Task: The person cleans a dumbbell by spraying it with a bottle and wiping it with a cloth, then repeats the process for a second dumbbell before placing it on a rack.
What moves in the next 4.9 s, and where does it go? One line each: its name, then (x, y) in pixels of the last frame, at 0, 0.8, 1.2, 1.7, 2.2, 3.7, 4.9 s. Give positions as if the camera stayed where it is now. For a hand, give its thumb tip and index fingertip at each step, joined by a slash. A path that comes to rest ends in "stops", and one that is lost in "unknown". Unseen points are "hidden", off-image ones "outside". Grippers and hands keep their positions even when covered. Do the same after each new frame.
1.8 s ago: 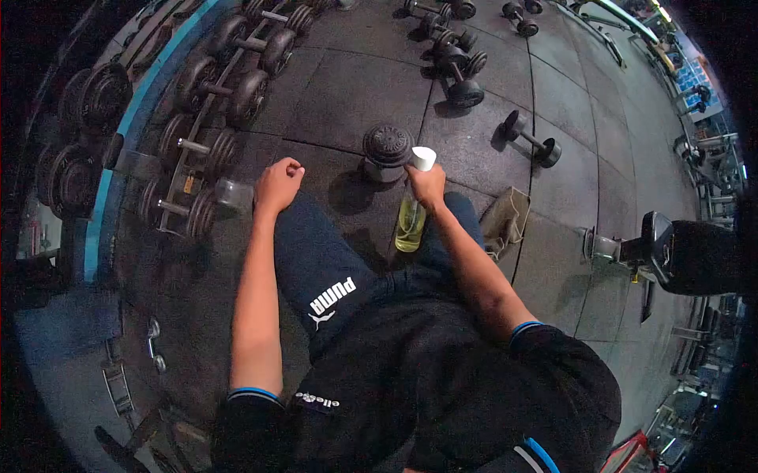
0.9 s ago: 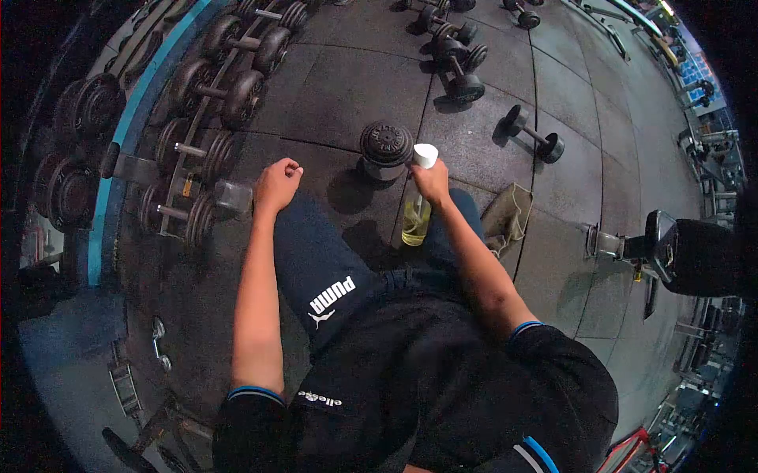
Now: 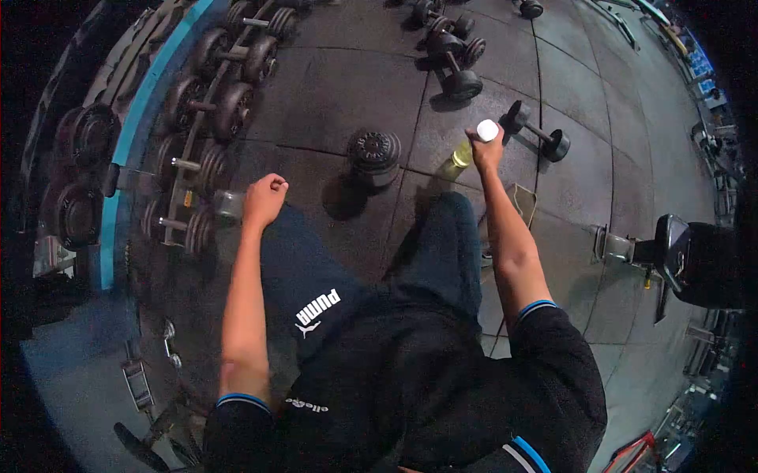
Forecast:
olive green cloth: (518, 210) (510, 224) (468, 173) (398, 165) (367, 205) (368, 156) (362, 159)
black plate dumbbell: (374, 157) (374, 157) (374, 157) (374, 157) hidden (361, 175) (340, 172)
left hand: (285, 184)/(282, 184) (310, 168)/(306, 165) (442, 204)/(436, 178) (399, 173)/(380, 148) (376, 144)/(372, 135) (346, 144)/(347, 149) (347, 136)/(348, 138)
right hand: (464, 131)/(492, 123) (513, 233)/(517, 234) (488, 153)/(491, 156) (425, 123)/(423, 122) (412, 180)/(411, 164) (357, 168)/(363, 139) (373, 167)/(364, 138)

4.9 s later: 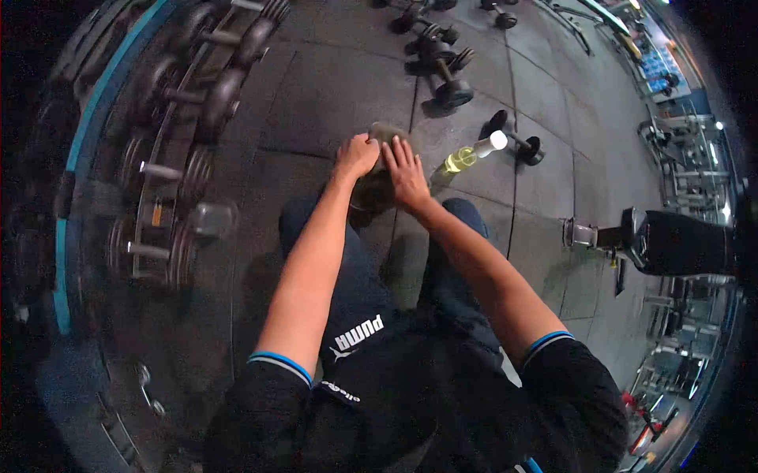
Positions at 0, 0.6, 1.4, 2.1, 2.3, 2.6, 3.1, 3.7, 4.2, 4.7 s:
olive green cloth: (384, 166) (386, 152) (384, 163) (382, 171) (378, 169) (381, 167) (389, 168) (376, 165) (388, 164) (404, 159)
black plate dumbbell: (374, 180) (374, 165) (372, 172) (373, 181) (373, 176) (374, 174) (376, 181) (369, 178) (375, 165) (383, 159)
left hand: (374, 140)/(368, 142) (375, 140)/(364, 152) (365, 141)/(368, 145) (367, 150)/(377, 150) (365, 149)/(373, 146) (369, 154)/(377, 147) (382, 151)/(388, 157) (363, 144)/(379, 147) (367, 140)/(377, 147) (374, 156)/(376, 162)
right hand: (393, 174)/(387, 143) (377, 181)/(387, 136) (384, 176)/(393, 148) (378, 171)/(397, 139) (374, 140)/(388, 118) (382, 145)/(397, 121) (382, 181)/(402, 149) (370, 162)/(388, 129) (389, 167)/(408, 137) (391, 123)/(389, 123)

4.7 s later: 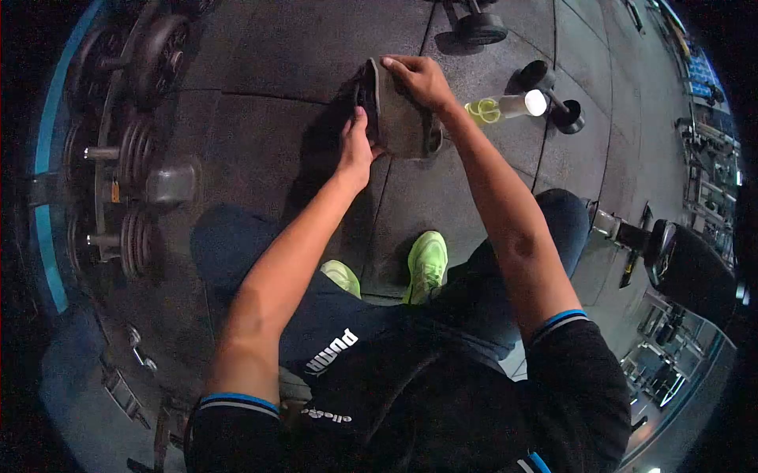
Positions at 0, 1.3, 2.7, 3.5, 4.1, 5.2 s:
olive green cloth: (403, 112) (407, 83) (402, 87) (411, 95) (415, 76) (395, 115)
black plate dumbbell: (374, 109) (384, 97) (383, 101) (382, 98) (394, 94) (377, 105)
left hand: (359, 106)/(366, 111) (396, 119)/(356, 67) (394, 123)/(368, 61) (401, 130)/(355, 85) (403, 129)/(363, 72) (364, 98)/(374, 79)
right hand: (385, 62)/(386, 61) (422, 69)/(424, 60) (394, 92)/(417, 68) (410, 54)/(400, 53) (424, 65)/(418, 59) (381, 96)/(373, 80)

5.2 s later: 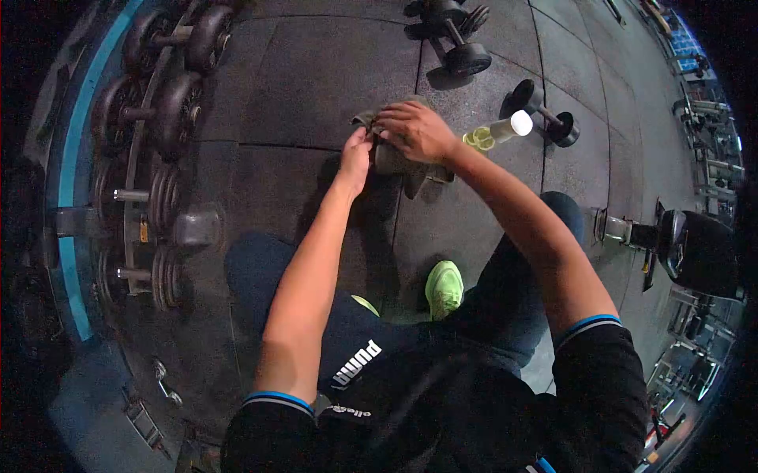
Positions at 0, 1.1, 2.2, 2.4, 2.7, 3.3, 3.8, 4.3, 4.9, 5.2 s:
olive green cloth: (400, 151) (418, 151) (437, 152) (418, 144) (421, 142) (407, 142) (408, 164) (493, 180) (570, 2) (537, 5)
black plate dumbbell: (385, 144) (390, 146) (401, 138) (391, 138) (395, 134) (398, 135) (436, 141) (427, 139) (379, 102) (358, 93)
left hand: (373, 139)/(380, 122) (375, 132)/(376, 120) (369, 129)/(373, 117) (368, 129)/(370, 117) (367, 129)/(373, 118) (372, 130)/(370, 116) (401, 137)/(404, 93) (426, 170)/(428, 107) (370, 103)/(363, 59) (340, 78)/(334, 68)
right hand: (387, 136)/(378, 123) (393, 107)/(395, 104) (400, 187)/(416, 158) (387, 192)/(382, 159) (389, 171)/(374, 141) (438, 113)/(426, 115) (433, 146)/(423, 161) (513, 141)/(510, 150) outside/(582, 7) (577, 11)/(572, 19)

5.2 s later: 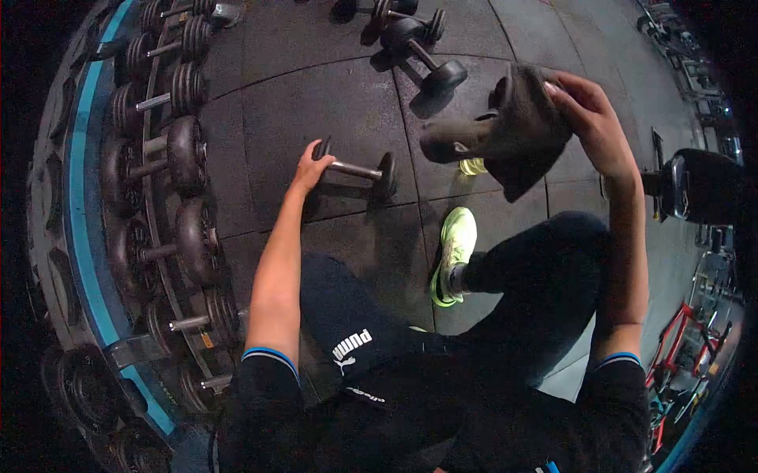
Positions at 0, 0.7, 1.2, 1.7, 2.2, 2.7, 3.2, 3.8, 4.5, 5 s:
spray bottle with yellow liquid: (476, 164) (476, 164) (492, 157) (439, 161) (382, 179) (379, 175) (386, 169) (410, 161) (507, 138) (508, 138)
olive green cloth: (509, 130) (558, 200) (527, 196) (527, 196) (527, 196) (527, 196) (527, 196) (527, 196) (527, 196) (511, 183)
black plate dumbbell: (354, 169) (355, 157) (372, 127) (380, 119) (389, 112) stops
left hand: (332, 157)/(321, 143) (317, 154)/(309, 140) (325, 109)/(322, 108) (320, 119)/(316, 116) (316, 238)/(309, 228) (318, 243)/(311, 234) (318, 243)/(311, 235) (319, 242)/(313, 236) (326, 220)/(321, 213) (342, 99)/(336, 94)
right hand: (547, 90)/(541, 81) (586, 186)/(585, 185) (485, 158)/(503, 139) (425, 167)/(432, 132) (374, 171)/(377, 142) (369, 164)/(374, 143) (376, 158)/(383, 136) (402, 164)/(412, 122) (500, 143)/(524, 125) (498, 183)/(509, 177)

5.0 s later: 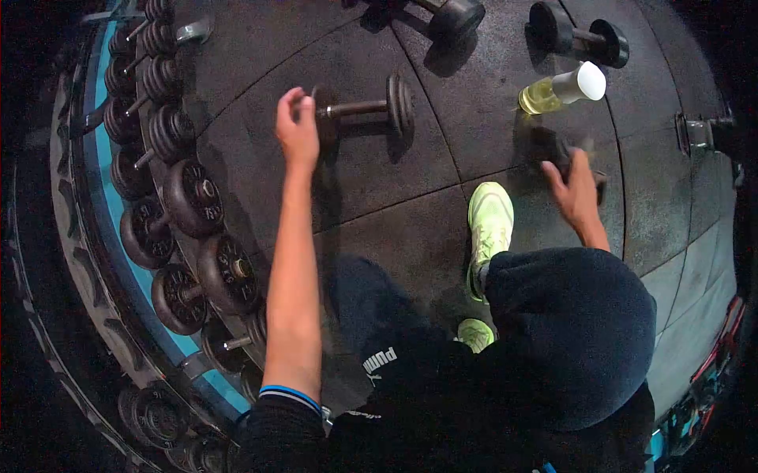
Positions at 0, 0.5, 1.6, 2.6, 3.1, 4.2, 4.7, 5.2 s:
olive green cloth: (568, 163) (388, 154) (320, 132) (353, 92) (353, 91) (345, 130) (342, 138) (358, 152)
black plate dumbbell: (360, 108) (360, 108) (360, 108) (357, 100) (354, 91) (364, 145) stops
left hand: (307, 98)/(301, 91) (391, 190)/(388, 148) (305, 151)/(283, 146) (288, 97)/(294, 92) (286, 100)/(299, 93) (302, 126)/(319, 127) (314, 126)/(330, 124) (297, 108)/(318, 110)
right hand: (550, 163)/(566, 150) (436, 172)/(422, 147) (341, 86)/(350, 74) (293, 66)/(326, 59) (296, 64)/(330, 67) (306, 136)/(331, 129) (294, 129)/(333, 133) (359, 214)/(356, 189)

